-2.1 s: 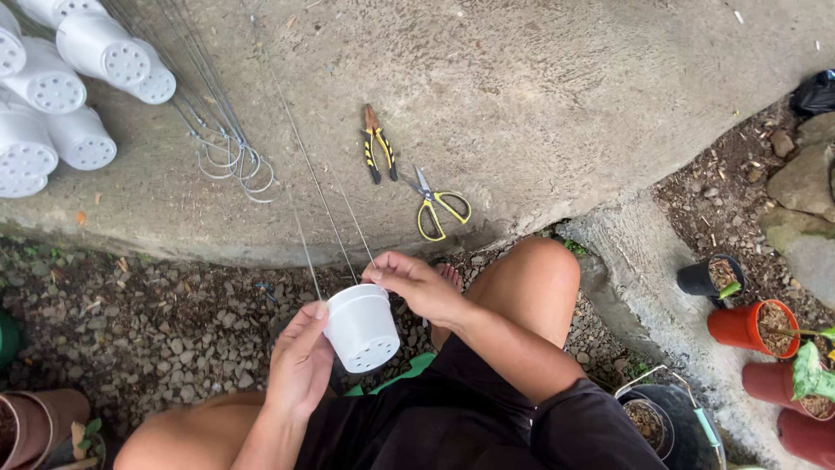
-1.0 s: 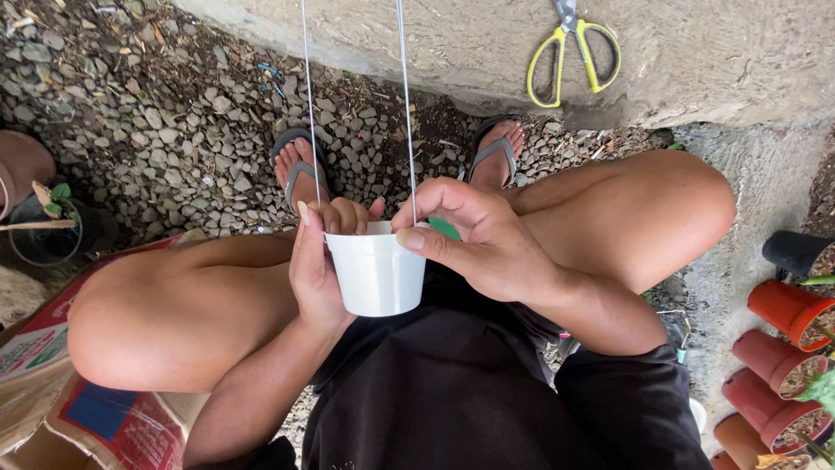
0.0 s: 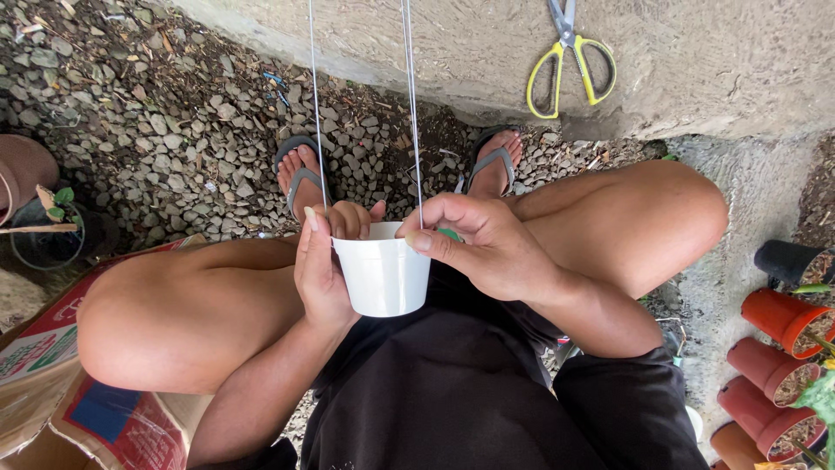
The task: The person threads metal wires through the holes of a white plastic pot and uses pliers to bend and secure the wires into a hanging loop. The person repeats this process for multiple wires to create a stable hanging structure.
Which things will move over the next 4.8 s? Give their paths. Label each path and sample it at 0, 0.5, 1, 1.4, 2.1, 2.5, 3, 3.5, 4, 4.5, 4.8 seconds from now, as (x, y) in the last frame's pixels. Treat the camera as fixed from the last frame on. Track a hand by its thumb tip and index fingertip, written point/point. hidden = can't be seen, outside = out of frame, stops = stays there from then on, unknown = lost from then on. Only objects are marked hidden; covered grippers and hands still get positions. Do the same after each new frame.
white plastic pot: (384, 273) (387, 258) (384, 223) (390, 223) (389, 232) (390, 253) (383, 266) (379, 280) stops
three-strand wire hanger: (412, 98) (405, 59) outside outside outside (402, 30) (394, 65) (397, 102) (399, 116) stops
left hand: (312, 214)/(339, 242) (317, 204)/(346, 230) (318, 171)/(349, 183) (324, 171)/(352, 183) (326, 178)/(352, 193) (324, 195)/(354, 211) (314, 204)/(343, 233) (310, 215)/(339, 249) (315, 221)/(337, 250) stops
right hand: (417, 239)/(409, 237) (425, 223)/(411, 219) (414, 183)/(402, 181) (422, 186)/(410, 181) (414, 194)/(407, 188) (419, 215)/(412, 220) (414, 223)/(401, 230) (416, 245)/(404, 240) (415, 247)/(404, 250) (415, 247)/(406, 250) (417, 246)/(407, 243)

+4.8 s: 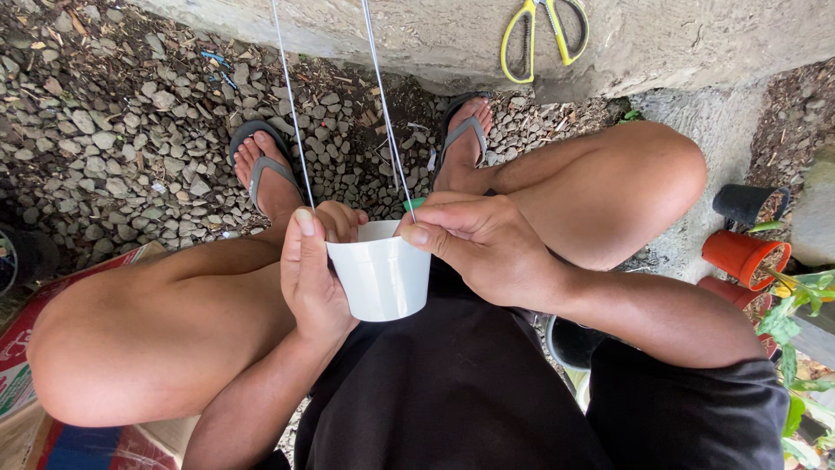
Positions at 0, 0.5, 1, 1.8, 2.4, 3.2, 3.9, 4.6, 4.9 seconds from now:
white plastic pot: (381, 274) (380, 275) (382, 276) (384, 277) (402, 259) (412, 252) (409, 237) (410, 242) (408, 249)
three-strand wire hanger: (382, 98) (381, 97) (381, 106) (377, 107) (372, 99) (418, 115) (412, 103) (408, 114) (401, 115)
left hand: (305, 219)/(331, 248) (301, 215)/(335, 248) (308, 219)/(333, 247) (312, 219)/(337, 247) (325, 221)/(316, 187) (438, 269)/(413, 220) (433, 245)/(412, 218) (432, 259)/(410, 232) (429, 256)/(409, 234)
right hand: (412, 234)/(399, 231) (418, 243)/(396, 234) (415, 243)/(400, 239) (419, 241)/(407, 236) (426, 233)/(411, 218) (436, 225)/(437, 221) (433, 218)/(447, 207) (428, 241)/(429, 224) (426, 240)/(424, 230)

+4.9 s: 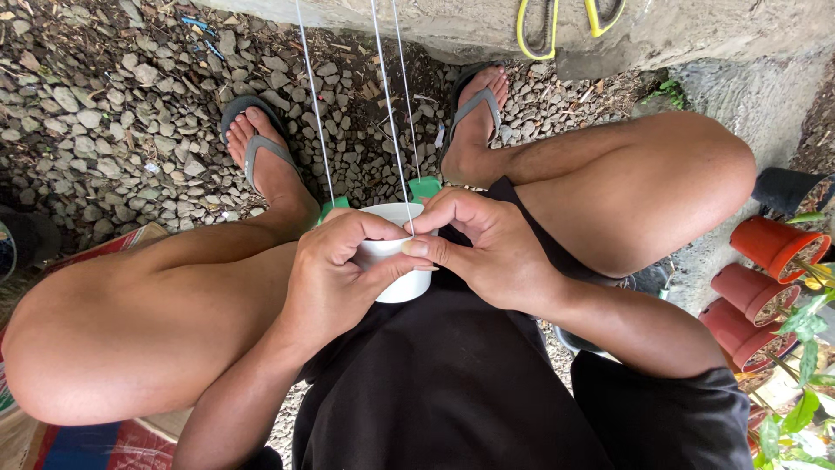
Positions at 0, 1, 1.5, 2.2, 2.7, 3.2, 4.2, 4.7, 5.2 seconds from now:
three-strand wire hanger: (389, 102) (389, 106) (401, 110) (410, 112) (405, 106) (401, 109) (411, 109) (415, 109) (425, 107)
left hand: (419, 260)/(398, 236) (428, 260)/(404, 247) (423, 264)/(404, 245) (418, 269)/(410, 247) (406, 269)/(404, 246) (409, 268)/(407, 252) (409, 260)/(406, 246) (404, 257)/(400, 240) (399, 266)/(399, 248)
right hand: (416, 244)/(415, 232) (420, 249)/(422, 238) (431, 238)/(422, 236) (429, 258)/(428, 237) (425, 269)/(425, 242) (426, 268)/(429, 251) (416, 235)/(421, 231) (417, 239)/(415, 235) (449, 211)/(438, 217)

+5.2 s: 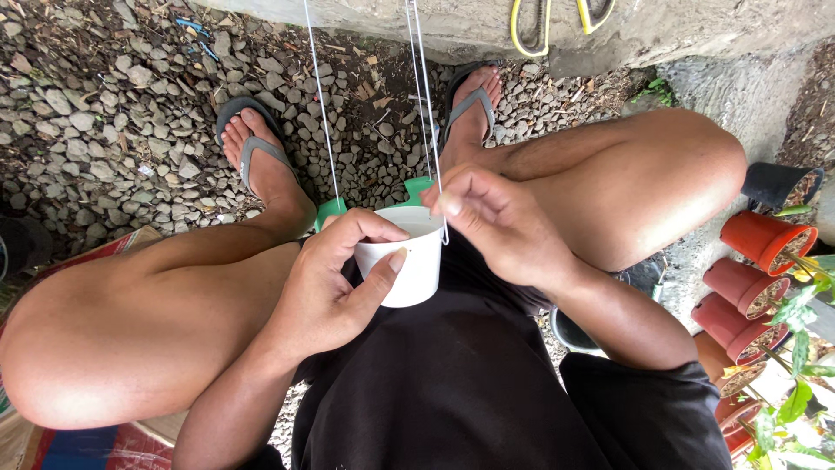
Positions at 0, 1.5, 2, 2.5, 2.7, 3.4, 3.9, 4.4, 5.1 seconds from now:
white plastic pot: (403, 257) (404, 258) (404, 258) (403, 261) (406, 267) (367, 294) (359, 301) (357, 294) (361, 295)
three-strand wire hanger: (423, 102) (418, 112) (416, 111) (414, 110) (397, 109) (349, 115) (353, 122) stops
left hand: (399, 259)/(400, 241) (410, 261)/(405, 251) (412, 266)/(407, 249) (432, 268)/(405, 253) (417, 271)/(395, 262) (280, 273)/(307, 268) (267, 250)/(302, 275) (277, 242)/(299, 266) (283, 249)/(302, 271)
right hand: (448, 204)/(437, 211) (422, 252)/(412, 228) (420, 253)/(415, 225) (416, 251)/(427, 240) (482, 176)/(475, 154) (446, 224)/(426, 207) (392, 281)/(372, 245) (390, 277)/(368, 245) (393, 278)/(381, 263)

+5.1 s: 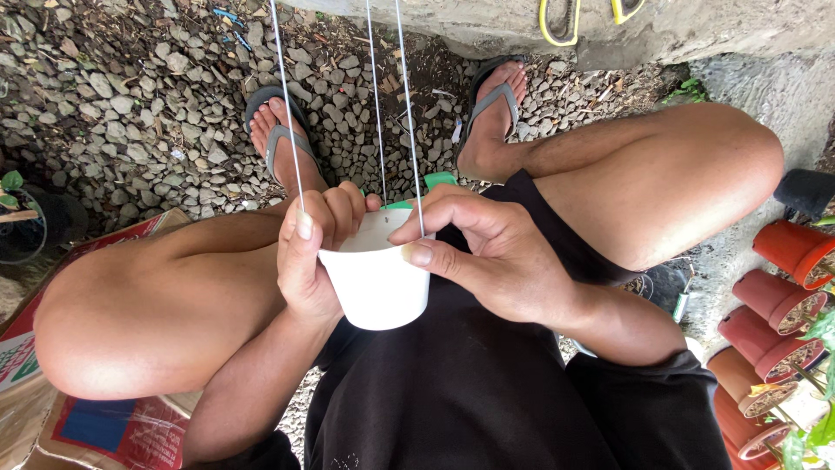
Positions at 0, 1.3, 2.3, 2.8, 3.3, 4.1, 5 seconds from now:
white plastic pot: (378, 272) (388, 270) (388, 243) (388, 207) (400, 202) (409, 150) (424, 170)
three-strand wire hanger: (377, 102) (378, 101) (371, 65) (370, 50) (391, 45) outside hidden
left hand: (305, 221)/(321, 247) (323, 214)/(334, 244) (280, 187)/(336, 198) (397, 207)/(341, 160) (415, 216)/(361, 155) (461, 239)/(247, 72) (505, 256)/(297, 50)
right hand: (411, 256)/(400, 239) (424, 239)/(405, 234) (428, 238)/(390, 176) (405, 225)/(423, 149) (420, 233)/(428, 147) (435, 243)/(455, 2) (431, 227)/(609, 98)

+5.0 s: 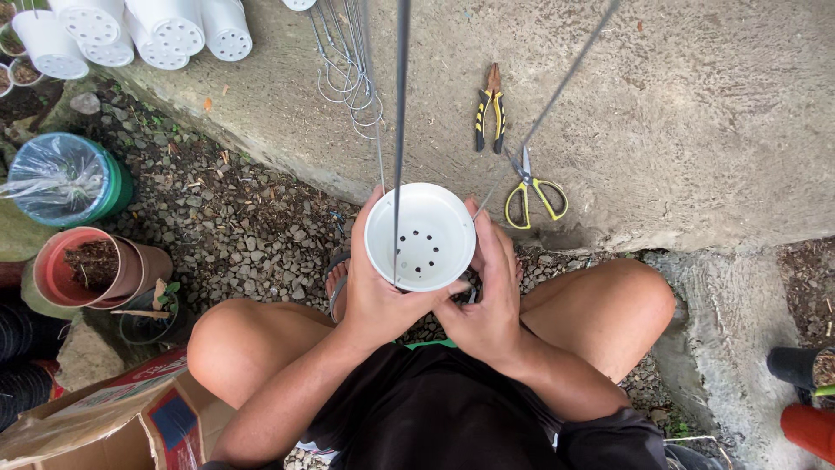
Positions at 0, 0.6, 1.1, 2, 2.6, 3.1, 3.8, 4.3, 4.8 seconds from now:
white plastic pot: (420, 238) (423, 235) (373, 231) (337, 211) (349, 217) (348, 220) (348, 226) stops
three-strand wire hanger: (399, 117) (406, 93) (248, 170) (267, 69) (269, 52) (249, 5) (248, 13) (259, 9) (257, 21)
yellow and black pliers: (492, 106) (492, 106) (492, 106) (487, 90) (523, 131) (494, 150) (491, 153) (511, 155) (494, 170)
left hand: (459, 287)/(382, 191) (443, 291)/(409, 189) (408, 280)/(366, 192) (378, 254)/(331, 175) (388, 259)/(344, 182) (389, 263)/(342, 185) (386, 270)/(342, 190) (388, 271)/(350, 192) (385, 273)/(348, 193)
right hand: (426, 282)/(483, 209) (436, 284)/(489, 236) (497, 230)/(535, 194) (469, 84)/(498, 84) (520, 133)/(516, 151) (478, 131)/(468, 141) (457, 152)/(484, 168) (486, 150)/(505, 171) (476, 151)/(489, 164)

